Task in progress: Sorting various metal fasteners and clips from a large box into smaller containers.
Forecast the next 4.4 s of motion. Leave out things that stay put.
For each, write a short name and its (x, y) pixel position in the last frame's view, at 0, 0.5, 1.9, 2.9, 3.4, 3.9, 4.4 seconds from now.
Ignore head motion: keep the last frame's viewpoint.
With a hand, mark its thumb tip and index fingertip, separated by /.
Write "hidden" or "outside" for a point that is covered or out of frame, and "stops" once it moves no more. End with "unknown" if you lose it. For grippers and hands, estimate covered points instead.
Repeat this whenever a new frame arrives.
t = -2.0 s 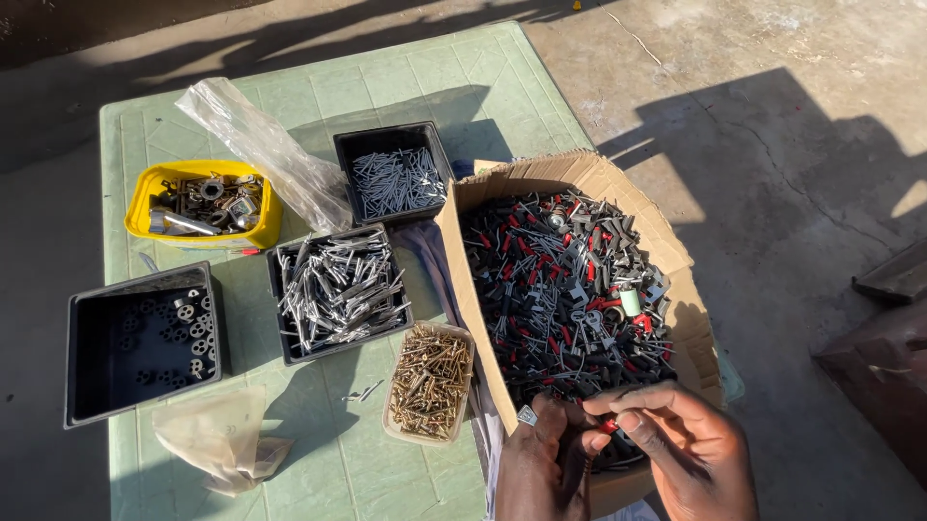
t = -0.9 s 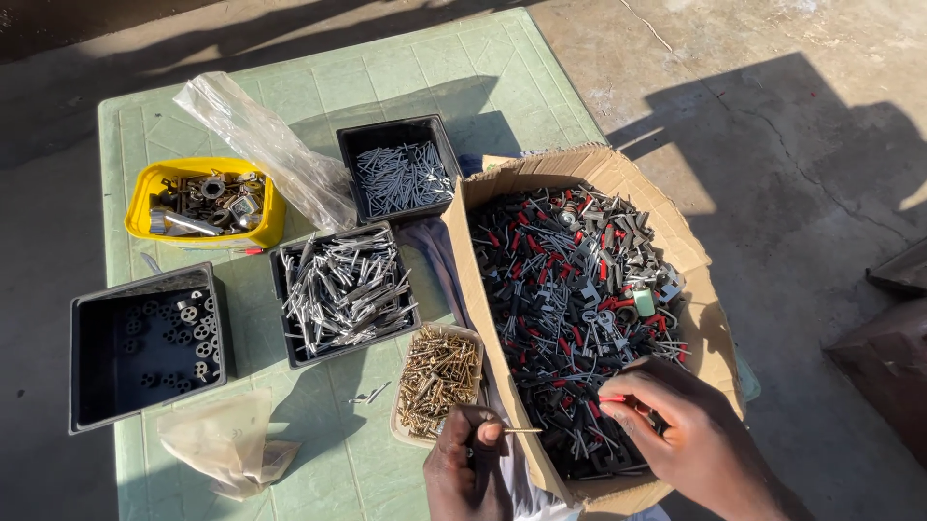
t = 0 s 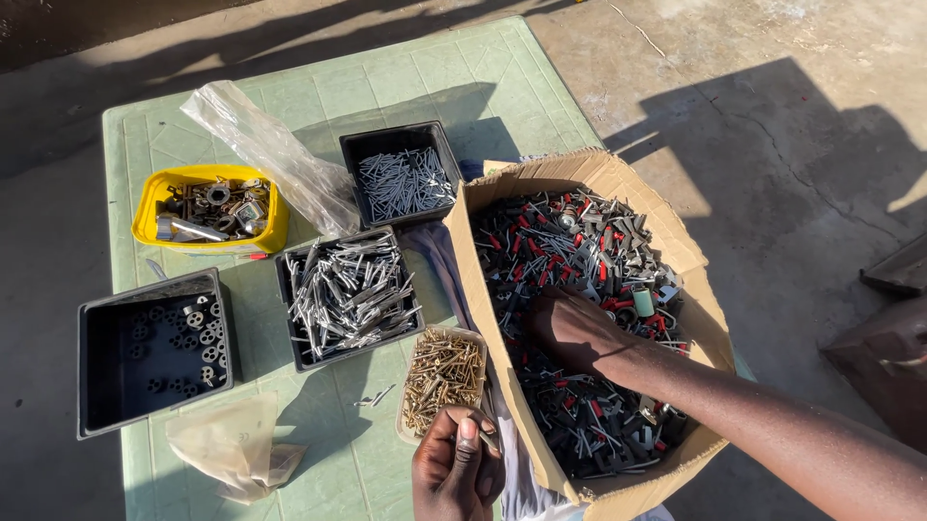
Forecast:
left hand: (470, 422)/(487, 436) (470, 412)/(506, 408) (475, 424)/(490, 417) (585, 443)/(575, 459) (601, 462)/(584, 472) stops
right hand: (572, 335)/(565, 341) (567, 368)/(567, 358) (607, 339)/(600, 344) (620, 451)/(626, 468) (622, 369)/(615, 374) (611, 372)/(616, 381) (616, 377)/(614, 375)

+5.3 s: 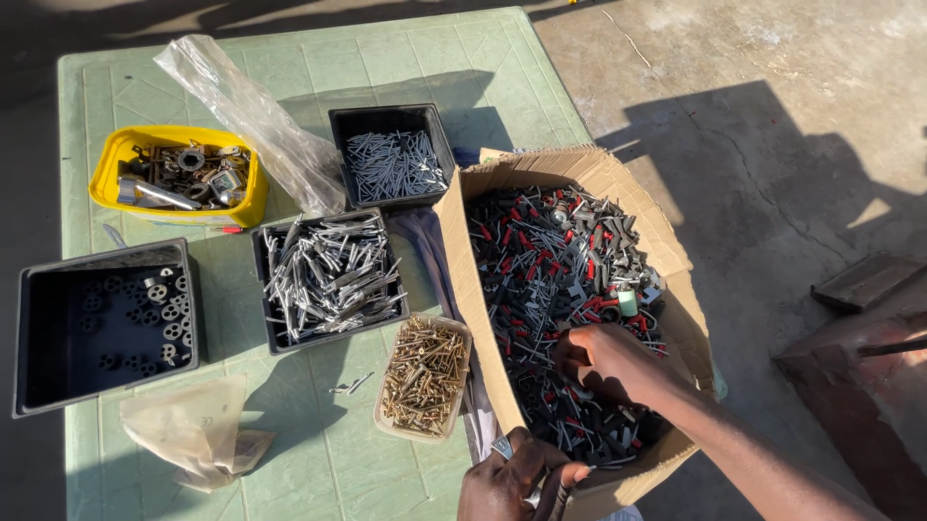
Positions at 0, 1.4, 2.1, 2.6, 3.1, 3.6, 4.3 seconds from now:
left hand: (583, 466)/(559, 471) (567, 461)/(556, 463) (571, 453)/(559, 451) (567, 430)/(534, 423) (532, 416)/(540, 440) (595, 445)/(571, 443) (528, 411)/(494, 383)
right hand: (586, 369)/(593, 363) (604, 395)/(598, 394) (577, 378)/(572, 388) (572, 409)/(562, 426) (623, 401)/(582, 355) (608, 405)/(571, 380) (576, 401)/(601, 418)

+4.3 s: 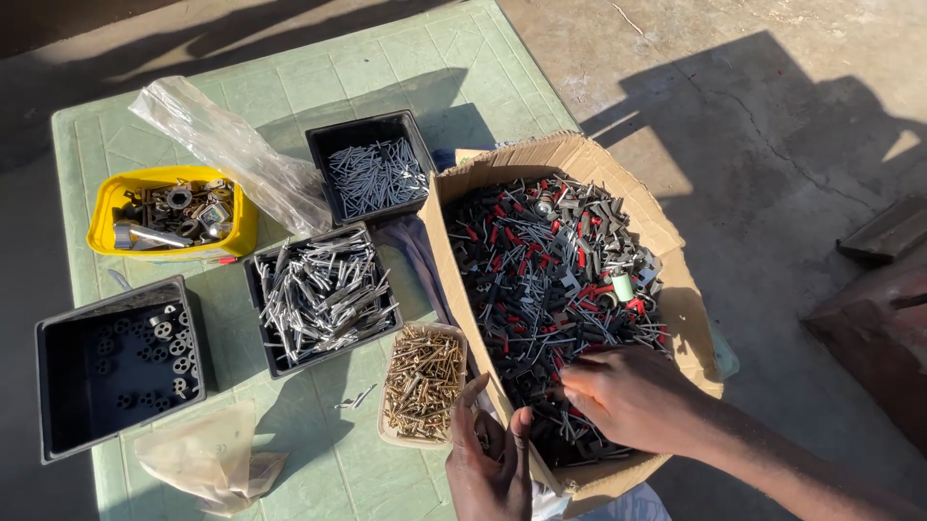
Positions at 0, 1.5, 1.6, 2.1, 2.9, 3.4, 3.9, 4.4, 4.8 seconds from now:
left hand: (524, 411)/(490, 384) (514, 410)/(486, 379) (514, 410)/(484, 378) (518, 413)/(478, 364) (515, 411)/(475, 365) (515, 413)/(476, 364) (517, 416)/(476, 364) (518, 414)/(478, 364) (504, 410)/(478, 371)
right hand: (576, 395)/(602, 410) (537, 318)/(549, 325) (556, 332)/(572, 336) (541, 297)/(543, 305) (538, 337)/(538, 336) (569, 372)/(581, 385) (566, 336)/(571, 348) (576, 371)/(582, 387) (572, 362)/(563, 369)

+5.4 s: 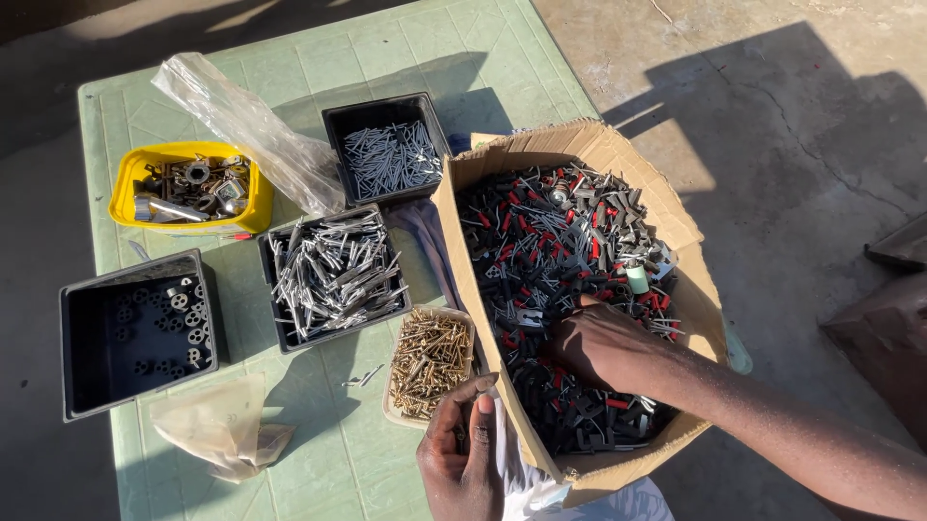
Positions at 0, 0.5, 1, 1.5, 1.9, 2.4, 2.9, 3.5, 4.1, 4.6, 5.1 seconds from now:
small bunch of metal fasteners: hidden hidden hidden hidden (591, 373) (578, 364) (598, 423) hidden hidden hidden hidden
left hand: (484, 400)/(497, 386) (486, 397)/(503, 387) (489, 393)/(512, 391) (482, 391)/(507, 393) (490, 388)/(527, 386) (526, 393)/(537, 403) (570, 425)/(582, 413) (529, 393)/(481, 350) (519, 394)/(483, 353) stops
right hand: (592, 351)/(589, 366) (564, 359)/(567, 375) (575, 354)/(574, 361) (593, 352)/(583, 365) (554, 380)/(557, 377) (585, 345)/(558, 346) (604, 423)/(615, 426) (574, 343)/(594, 359) (562, 340)/(576, 352) (582, 334)/(590, 344) (561, 267)/(578, 281)

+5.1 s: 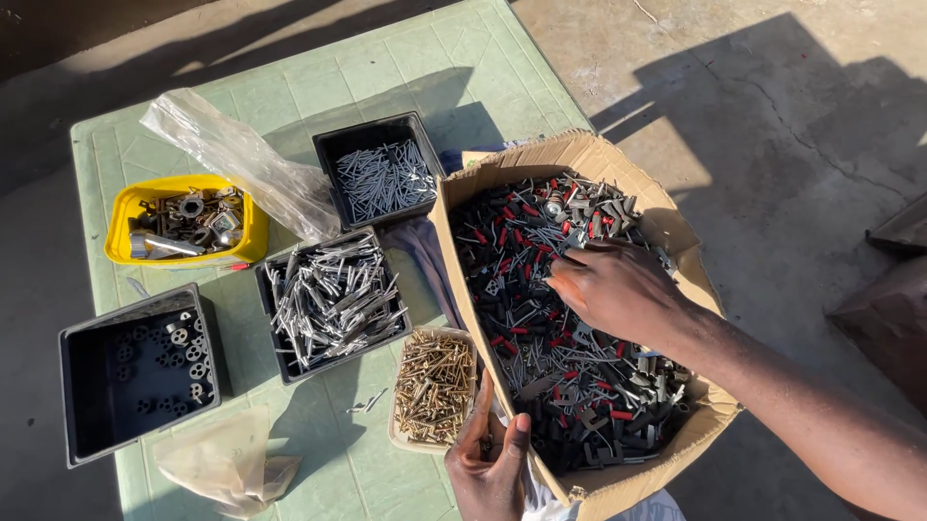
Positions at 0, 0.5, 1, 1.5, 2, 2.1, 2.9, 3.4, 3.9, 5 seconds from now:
silver screw: hidden hidden hidden hidden (584, 312) (597, 267) (580, 287) hidden hidden hidden
left hand: (525, 415)/(486, 375) (530, 416)/(488, 374) (528, 416)/(488, 374) (528, 416)/(489, 374) (533, 418)/(493, 376) (534, 416)/(493, 373) (518, 397)/(492, 368) (533, 306)/(542, 304) (544, 311)/(552, 316) (567, 317)/(560, 315)
right hand: (559, 279)/(577, 293) (585, 361)/(605, 360) (548, 346)/(565, 365) (553, 257)/(542, 246) (603, 305)/(622, 316) (609, 271)/(629, 287) (596, 290)/(602, 298) (614, 377)/(622, 377) (628, 384)/(638, 396) (627, 378)/(630, 383)

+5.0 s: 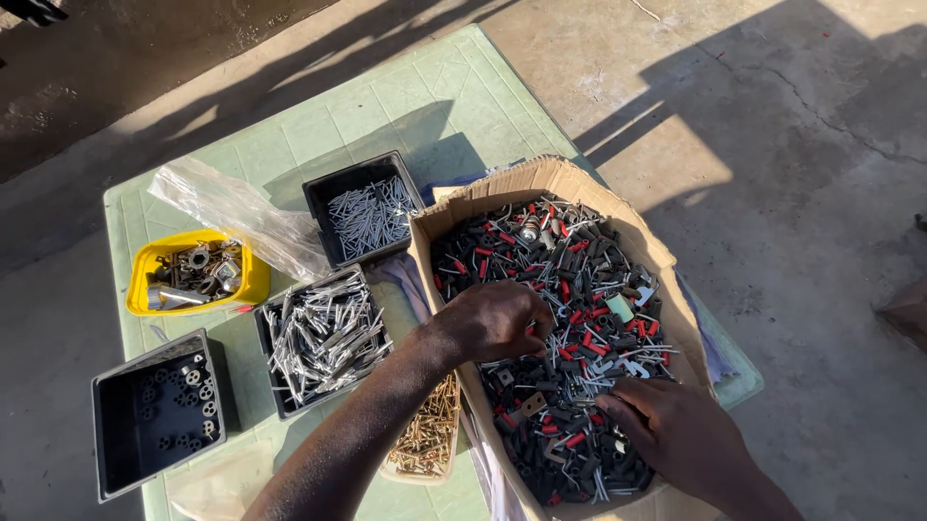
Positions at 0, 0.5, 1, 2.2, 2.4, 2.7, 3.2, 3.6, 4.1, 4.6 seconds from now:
long silver screw: hidden hidden hidden hidden (581, 378) (585, 345) (633, 377) (589, 329) (594, 351) (599, 372)
left hand: (539, 345)/(533, 343) (521, 338)/(528, 338) (540, 320)/(536, 319) (377, 516)/outside (389, 485)/(410, 510) (504, 368)/(495, 370) (507, 336)/(509, 341) (507, 323)/(503, 311) (448, 318)/(450, 320) (390, 317)/(414, 338)
right hand: (603, 404)/(611, 408) (605, 405)/(614, 416) (612, 394)/(648, 416) (574, 369)/(608, 383) (572, 357)/(574, 362) (595, 319)/(598, 317) (648, 344)/(632, 367) (607, 336)/(600, 336) (576, 357)/(578, 372) (620, 382)/(641, 395)

